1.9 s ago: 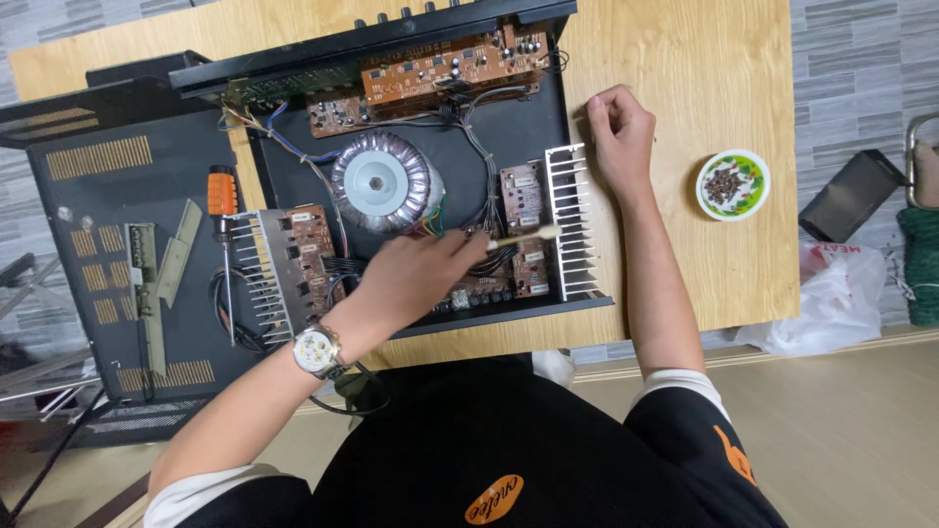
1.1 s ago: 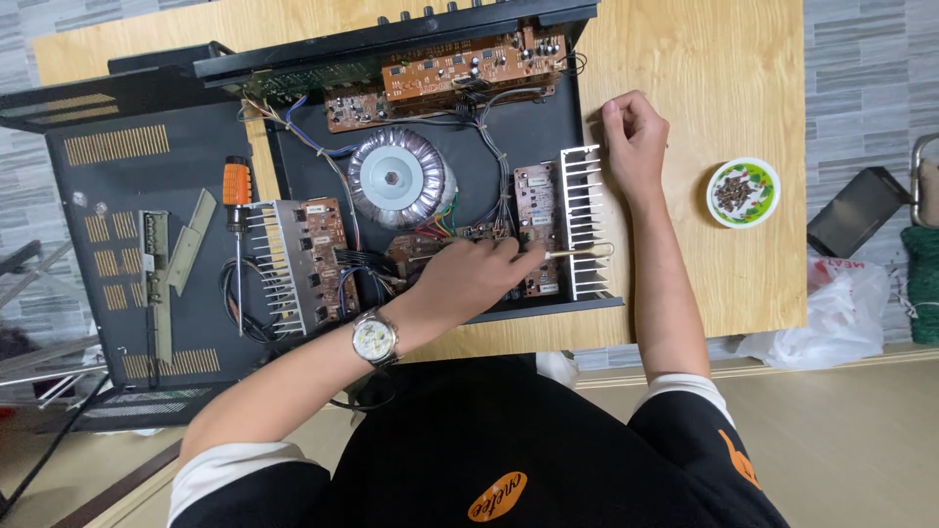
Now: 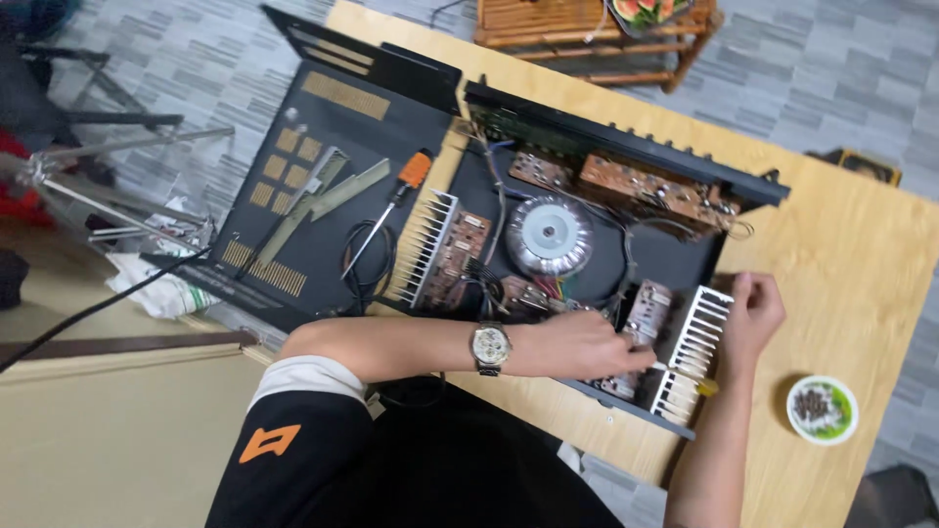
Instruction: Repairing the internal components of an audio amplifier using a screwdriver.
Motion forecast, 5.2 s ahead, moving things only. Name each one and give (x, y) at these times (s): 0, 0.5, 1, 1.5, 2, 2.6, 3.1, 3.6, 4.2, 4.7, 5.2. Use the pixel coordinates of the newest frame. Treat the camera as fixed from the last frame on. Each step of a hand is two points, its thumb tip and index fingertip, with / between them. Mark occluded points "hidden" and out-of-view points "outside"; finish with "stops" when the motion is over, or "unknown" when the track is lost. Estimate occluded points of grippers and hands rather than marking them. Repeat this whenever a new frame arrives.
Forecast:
small brush with yellow head and white handle: (678, 374) (599, 349) (531, 355) (520, 338) (647, 386) (737, 398) (748, 409) (732, 394) (745, 396) (731, 385) (742, 374)
left hand: (610, 351)/(634, 355) (540, 329)/(562, 330) (460, 331)/(498, 331) (513, 366)/(531, 344) (534, 387)/(534, 363) (528, 323)/(522, 310) (528, 319)/(518, 307) (524, 319)/(517, 307) (530, 321)/(526, 307) (530, 322)/(526, 308) (520, 323)/(515, 306)
right hand: (748, 273)/(736, 284) (770, 275)/(756, 274) (641, 374)/(667, 360) (542, 404)/(566, 367) (677, 416)/(670, 403) (761, 423)/(744, 421) (781, 416)/(765, 437) (784, 390)/(772, 421) (809, 403)/(790, 437) (801, 392)/(777, 425) (801, 385)/(780, 416)

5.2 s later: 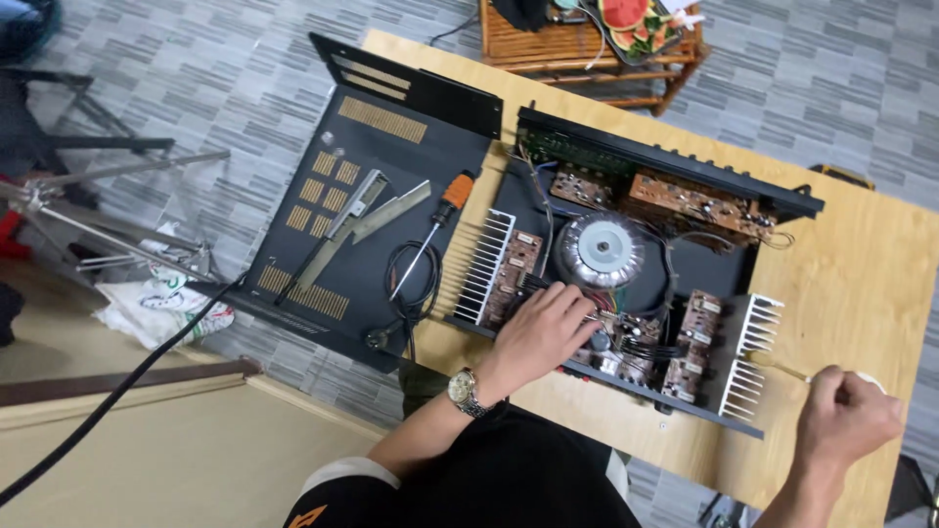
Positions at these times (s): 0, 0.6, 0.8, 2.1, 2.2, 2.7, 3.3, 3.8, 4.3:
small brush with yellow head and white handle: (785, 370) (807, 359) (781, 361) (777, 401) (772, 419) (787, 339) (769, 429) (784, 362) (772, 420)
right hand: (844, 376)/(828, 407) (869, 373)/(845, 377) (848, 366)/(832, 388) (827, 401)/(824, 436) (824, 413)/(827, 450) (842, 342)/(836, 374) (824, 415)/(831, 457) (842, 365)/(835, 397) (832, 411)/(838, 445)

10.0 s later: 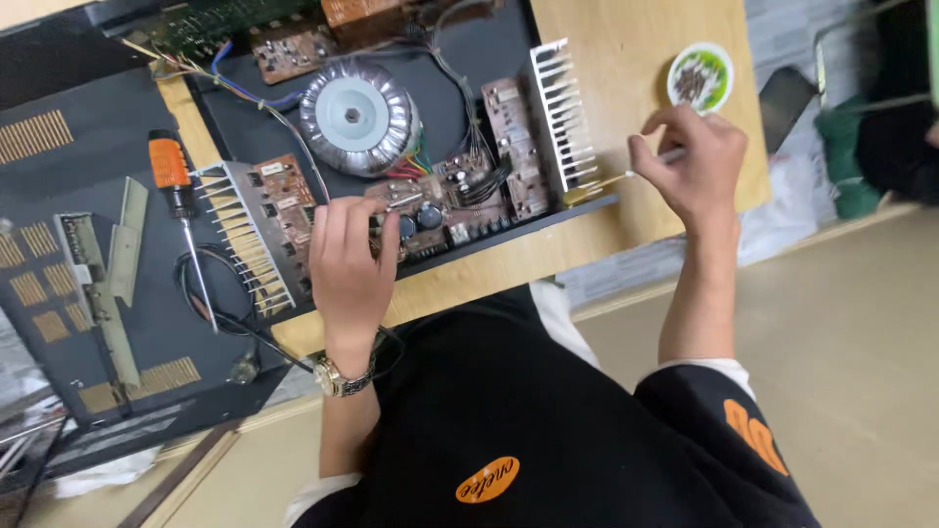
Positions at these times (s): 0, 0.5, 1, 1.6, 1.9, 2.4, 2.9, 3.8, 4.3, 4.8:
small brush with yellow head and white handle: (609, 182) (603, 191) (634, 167) (606, 162) (612, 89) (620, 40) (651, 27) (641, 108) (653, 124) (618, 102)
left hand: (391, 213)/(381, 211) (391, 216)/(384, 215) (391, 216)/(381, 214) (395, 225)/(382, 220) (397, 228)/(382, 221) (395, 230)/(380, 218) (392, 234)/(377, 227) (388, 231)/(374, 220) (385, 232)/(367, 225) (209, 253)/(211, 256)
right hand: (643, 140)/(650, 137) (631, 145)/(638, 143) (674, 123)/(683, 125) (653, 114)/(662, 159) (675, 47)/(674, 98) (674, 8)/(672, 53) outside/(716, 56) (676, 58)/(674, 87) (689, 76)/(690, 97) (620, 101)/(625, 96)

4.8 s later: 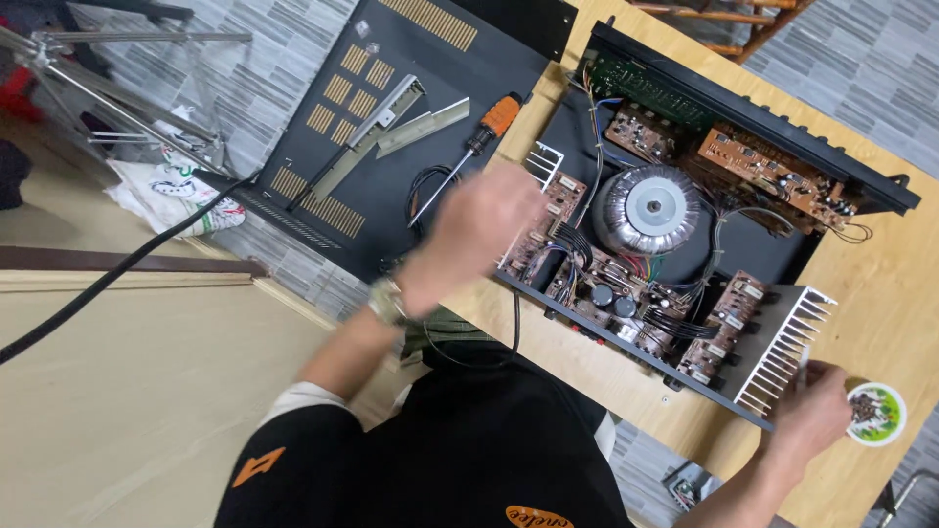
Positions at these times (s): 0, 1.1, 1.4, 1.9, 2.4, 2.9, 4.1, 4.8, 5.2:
orange-handled screwdriver: (471, 151) (468, 129) (556, 242) (678, 249) (666, 238) (672, 236) (666, 241) (672, 239) (674, 239)
left hand: (547, 195)/(540, 196) (488, 143)/(465, 128) (540, 254)/(570, 223) (704, 266)/(707, 263) (689, 250)/(695, 250) (682, 250)/(701, 247) (699, 255)/(715, 232) stops
right hand: (805, 367)/(813, 368) (828, 370)/(826, 379) (815, 385)/(849, 370) (714, 300)/(730, 262) (707, 278)/(715, 245) (711, 281)/(721, 243) (699, 277)/(708, 247) (703, 274)/(716, 254) (704, 273)/(715, 254)

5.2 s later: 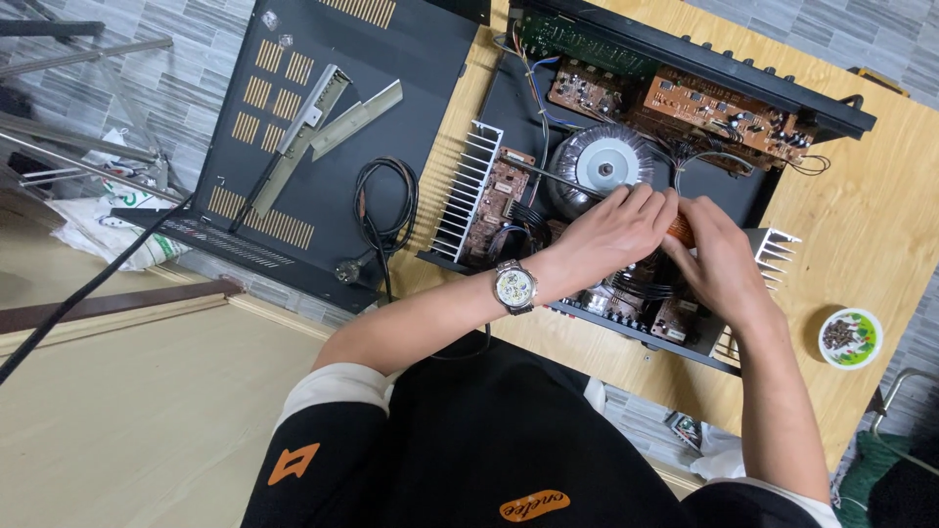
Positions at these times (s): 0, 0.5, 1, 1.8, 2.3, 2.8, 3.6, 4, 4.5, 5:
left hand: (650, 212)/(668, 189) (634, 215)/(673, 185) (634, 209)/(663, 202) (642, 216)/(671, 198) (647, 211)/(661, 200) (649, 210)/(659, 200) (620, 218)/(664, 205) (617, 218)/(666, 201) (616, 217)/(664, 206) (630, 219)/(665, 208)
right hand: (659, 235)/(667, 214) (659, 228)/(674, 222) (670, 226)/(677, 211) (668, 240)/(687, 208) (679, 242)/(692, 202) (692, 232)/(688, 212) (678, 240)/(689, 212) (671, 247)/(683, 213) (678, 235)/(684, 213) (678, 233)/(681, 218)

